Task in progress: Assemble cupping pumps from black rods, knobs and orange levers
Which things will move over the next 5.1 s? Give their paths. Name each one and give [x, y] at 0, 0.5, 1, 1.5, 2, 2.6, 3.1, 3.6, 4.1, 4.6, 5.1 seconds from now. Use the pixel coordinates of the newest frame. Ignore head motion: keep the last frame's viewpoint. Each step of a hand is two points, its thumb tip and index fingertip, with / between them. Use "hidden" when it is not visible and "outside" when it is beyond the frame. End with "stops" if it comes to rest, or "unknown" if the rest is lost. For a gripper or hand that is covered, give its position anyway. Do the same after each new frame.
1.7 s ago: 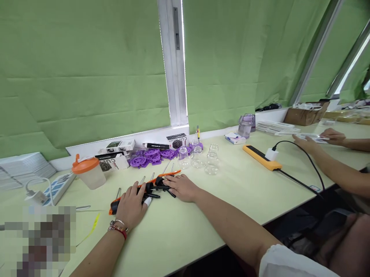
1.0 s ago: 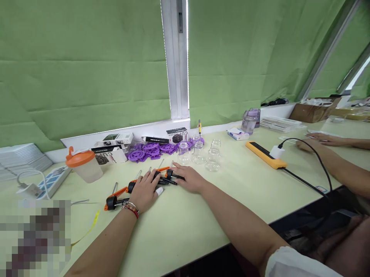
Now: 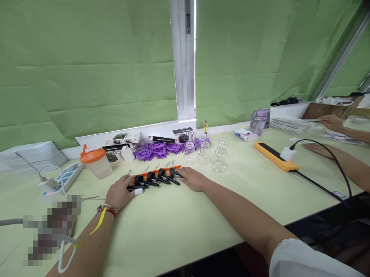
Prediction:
black pump head with orange lever: [172, 172] [172, 173] [174, 172] [158, 184] [149, 184] [140, 184] [145, 185] [153, 187] stops
clear plastic bottle: [219, 160] [219, 160] [219, 160] [219, 160] [219, 158] [186, 171] [175, 180] [173, 186] stops
left hand: [139, 188]/[135, 177] [140, 187]/[136, 178] [139, 184]/[132, 171] [161, 177]/[160, 176] unknown
right hand: [180, 179]/[175, 172] [180, 179]/[175, 173] [184, 177]/[178, 171] [170, 191]/[164, 179] [211, 167]/[227, 159] [200, 175]/[189, 160] [185, 188]/[177, 171] [181, 194]/[173, 174] [184, 192]/[174, 174] [182, 197]/[180, 167] [182, 177]/[179, 172]

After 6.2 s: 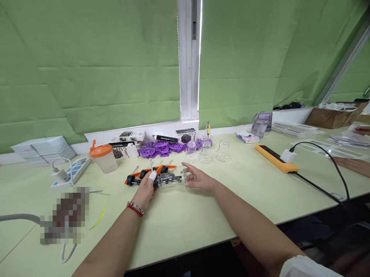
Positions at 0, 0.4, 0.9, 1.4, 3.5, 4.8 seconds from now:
right hand: [186, 185]/[182, 163] [185, 173]/[181, 170] [184, 178]/[180, 168] [184, 183]/[182, 165] [183, 186]/[181, 164] [183, 186]/[180, 168]

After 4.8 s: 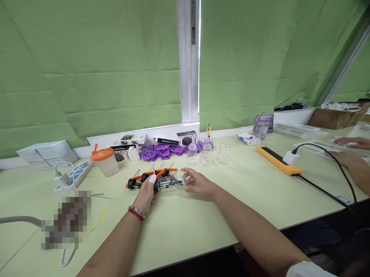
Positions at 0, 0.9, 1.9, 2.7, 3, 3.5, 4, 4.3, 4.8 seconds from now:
black pump head with orange lever: [157, 185] [157, 184] [158, 185] [155, 177] [148, 172] [109, 170] [113, 161] stops
clear plastic bottle: [176, 182] [176, 182] [177, 183] [176, 180] [169, 182] [110, 182] [117, 174] [119, 172] [119, 172]
left hand: [156, 174]/[160, 177] [157, 175]/[161, 178] [159, 175]/[162, 178] [155, 175]/[159, 177] [164, 178]/[163, 173] [121, 178]/[105, 172] [123, 180]/[114, 174] [125, 180]/[111, 174] [137, 174]/[128, 167]
right hand: [184, 189]/[181, 171] [184, 189]/[181, 170] [185, 181]/[181, 174] [186, 179]/[181, 173] [177, 189]/[173, 173] [179, 184]/[179, 169] [180, 185]/[178, 169] [179, 187]/[175, 176] [182, 179]/[180, 183]

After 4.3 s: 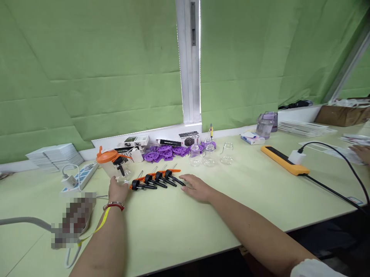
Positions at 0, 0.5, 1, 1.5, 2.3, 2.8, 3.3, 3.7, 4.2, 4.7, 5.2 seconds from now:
black pump head with orange lever: [168, 175] [174, 174] [164, 184] [164, 182] [159, 180] [154, 179] [155, 180] [160, 183] stops
clear plastic bottle: [227, 154] [227, 154] [227, 154] [227, 154] [230, 152] [204, 156] [184, 175] [177, 182] stops
left hand: [129, 182]/[116, 175] [140, 176]/[131, 169] [164, 176]/[164, 177] [166, 177]/[164, 178] [158, 174]/[159, 178] [153, 174]/[154, 177] [156, 174]/[155, 178] [161, 176]/[162, 178] [164, 178]/[165, 179] stops
right hand: [182, 188]/[178, 177] [185, 180]/[183, 184] [183, 187]/[175, 189] [200, 168]/[201, 159] [224, 159]/[237, 153] [207, 163]/[211, 147] [197, 179]/[187, 164] [187, 188]/[179, 170] [189, 189]/[180, 170] [186, 191]/[185, 169] [187, 174]/[185, 169]

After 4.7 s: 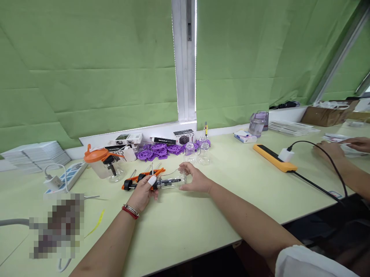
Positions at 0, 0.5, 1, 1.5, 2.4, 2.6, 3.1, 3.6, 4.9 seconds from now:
right hand: [181, 190]/[180, 167] [182, 173]/[180, 168] [182, 179]/[181, 167] [183, 183]/[179, 168] [183, 172]/[181, 172] [183, 182]/[179, 170] stops

